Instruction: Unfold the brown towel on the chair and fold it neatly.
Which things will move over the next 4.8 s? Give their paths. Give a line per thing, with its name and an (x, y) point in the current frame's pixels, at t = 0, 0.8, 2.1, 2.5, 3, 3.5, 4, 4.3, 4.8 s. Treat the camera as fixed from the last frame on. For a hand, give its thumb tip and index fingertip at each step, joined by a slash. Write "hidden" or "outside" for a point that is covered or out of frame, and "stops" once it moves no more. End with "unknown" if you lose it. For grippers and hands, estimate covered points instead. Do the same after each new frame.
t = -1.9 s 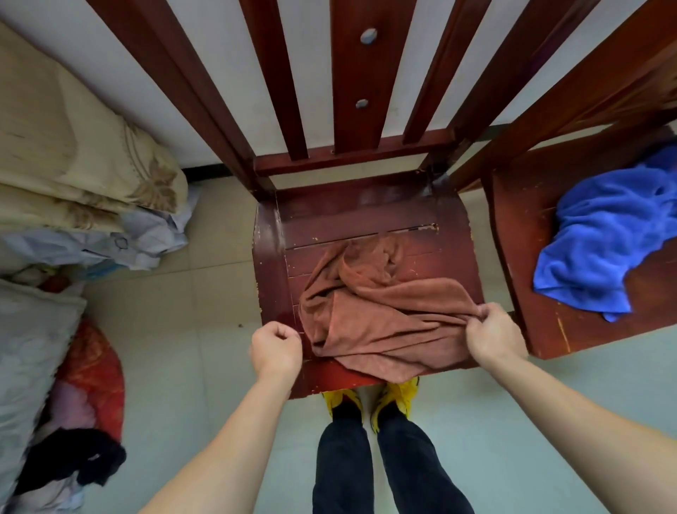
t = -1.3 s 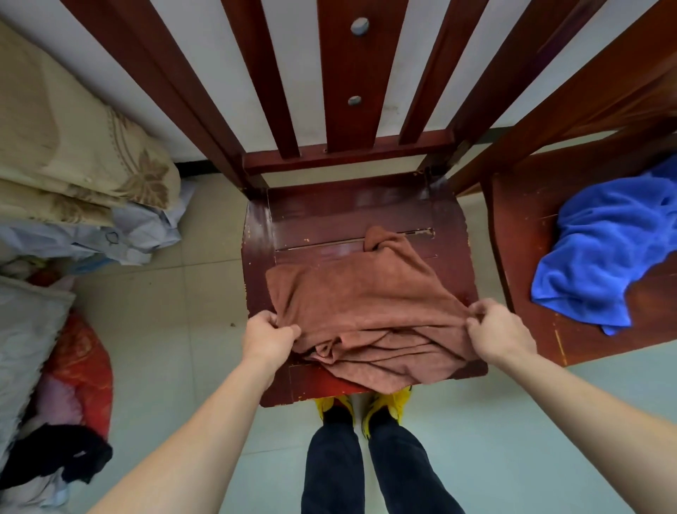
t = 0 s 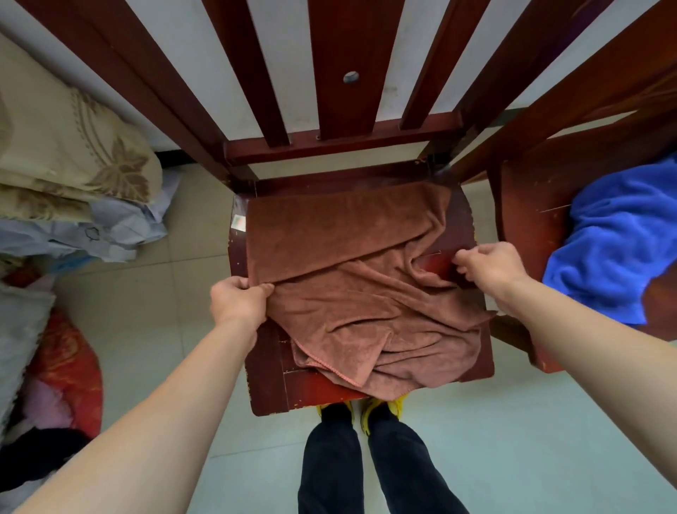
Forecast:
brown towel: (362, 284) (360, 273) (374, 280) (389, 289) (380, 275) (385, 261) (393, 284) (415, 360) outside
left hand: (270, 285)/(260, 291) (316, 301)/(297, 325) (316, 335)/(299, 350) (303, 368)/(288, 379) (298, 284)/(285, 293) (297, 310)/(285, 326) (319, 377)/(308, 379) (293, 447)/(288, 475) outside
right hand: (452, 257)/(455, 271) (427, 282)/(447, 286) (440, 307)/(454, 316) (489, 296)/(512, 320) (473, 260)/(485, 256) (493, 253)/(492, 268) (475, 329)/(484, 328) (533, 379)/(549, 406) outside

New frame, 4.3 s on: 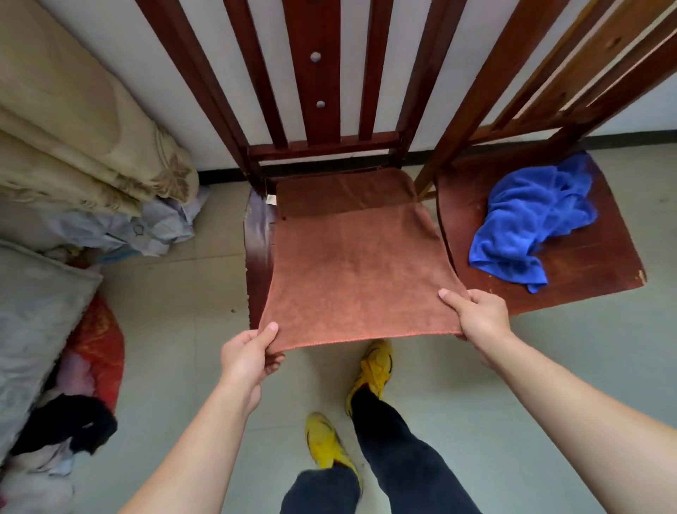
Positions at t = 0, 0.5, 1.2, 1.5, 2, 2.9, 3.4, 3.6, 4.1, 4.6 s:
brown towel: (354, 263) (362, 376) (367, 381) (377, 312) (370, 261) (360, 259) (357, 254) (356, 256) (348, 257) (346, 252)
left hand: (276, 325)/(271, 338) (264, 468)/(258, 478) (267, 509)/(257, 501) (274, 363)/(276, 364) (283, 215)/(284, 218) (290, 204)/(290, 201) (271, 211)/(275, 206) (260, 220)/(266, 218) (261, 207)/(263, 207) (257, 199)/(250, 197)
right hand: (439, 291)/(450, 309) (465, 420)/(478, 439) (482, 455)/(487, 443) (495, 328)/(494, 337) (458, 216)/(455, 224) (415, 189)/(407, 197) (409, 181)/(416, 180) (402, 182)/(404, 181) (399, 170)/(407, 169) (398, 176)/(407, 167)

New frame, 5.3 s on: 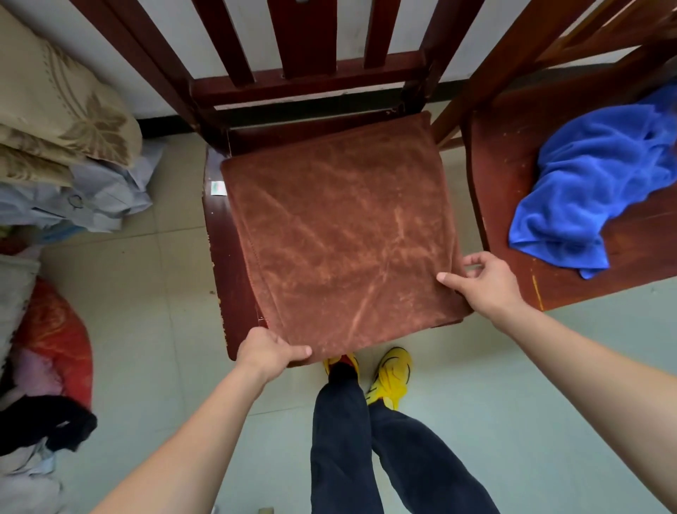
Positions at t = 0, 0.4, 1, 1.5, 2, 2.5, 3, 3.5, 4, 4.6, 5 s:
brown towel: (347, 235) (350, 238) (361, 283) (355, 295) (360, 316) (342, 295) (331, 257) (324, 249) (324, 249) (337, 245) (351, 227)
left hand: (314, 346)/(287, 352) (293, 346)/(284, 357) (275, 386)/(272, 390) (283, 422)/(279, 417) (290, 439)/(287, 442) (240, 383)/(234, 389) (202, 245)/(207, 245) (261, 236)/(244, 217) (261, 312)/(261, 313) (322, 293)/(310, 208) (287, 249)/(262, 213)
right hand: (435, 276)/(458, 269) (468, 286)/(482, 297) (469, 322)/(481, 310) (473, 348)/(480, 336) (476, 353)/(478, 351) (479, 280)/(490, 291) (418, 166)/(412, 171) (358, 187)/(349, 181) (416, 239)/(407, 242) (399, 222)/(406, 214) (395, 204)/(404, 169)

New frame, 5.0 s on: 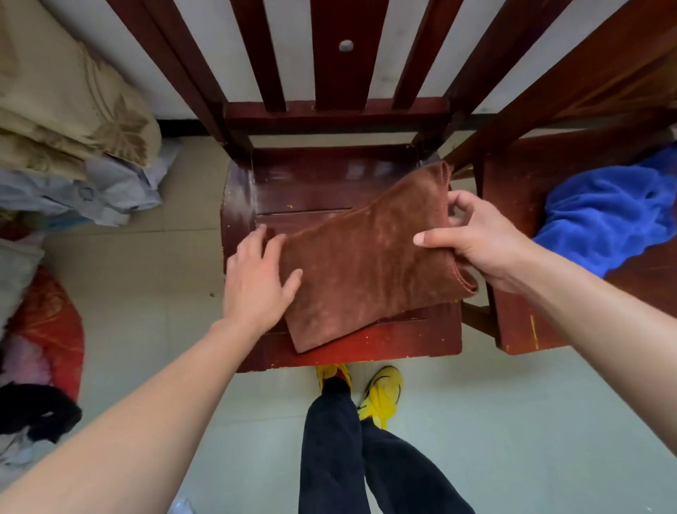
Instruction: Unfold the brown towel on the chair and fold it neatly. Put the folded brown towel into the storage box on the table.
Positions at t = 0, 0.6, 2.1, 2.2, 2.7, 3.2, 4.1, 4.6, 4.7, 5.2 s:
brown towel: (368, 260) (320, 276) (348, 266) (343, 270) (322, 282) (323, 276) (335, 287) (329, 313) (327, 336) outside
left hand: (301, 271)/(280, 233) (202, 305)/(194, 284) (321, 213)/(328, 246) (317, 199)/(327, 238) (284, 272)/(283, 247) (288, 269)/(310, 245) (344, 286)/(344, 258) (302, 310)/(325, 271) (293, 331)/(307, 300) outside
right hand: (414, 244)/(424, 210) (283, 319)/(284, 281) (380, 280)/(384, 259) (380, 286)/(373, 260) (363, 345)/(350, 327) (334, 299)/(339, 292) (378, 320)/(388, 300) (336, 338)/(355, 313) (342, 361)/(359, 339) outside

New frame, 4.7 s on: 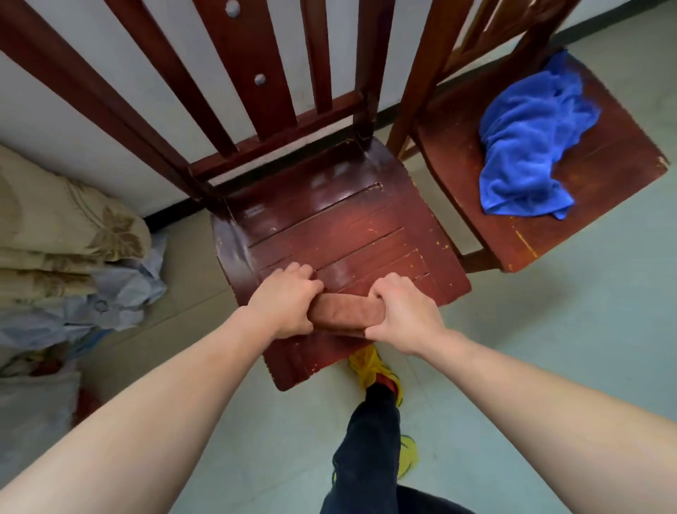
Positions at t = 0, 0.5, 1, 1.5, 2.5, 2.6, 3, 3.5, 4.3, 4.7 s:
brown towel: (343, 313) outside hidden hidden hidden hidden hidden hidden hidden hidden
left hand: (313, 324)/(316, 295) (634, 491)/(658, 433) unknown
right hand: (366, 329)/(371, 305) outside unknown

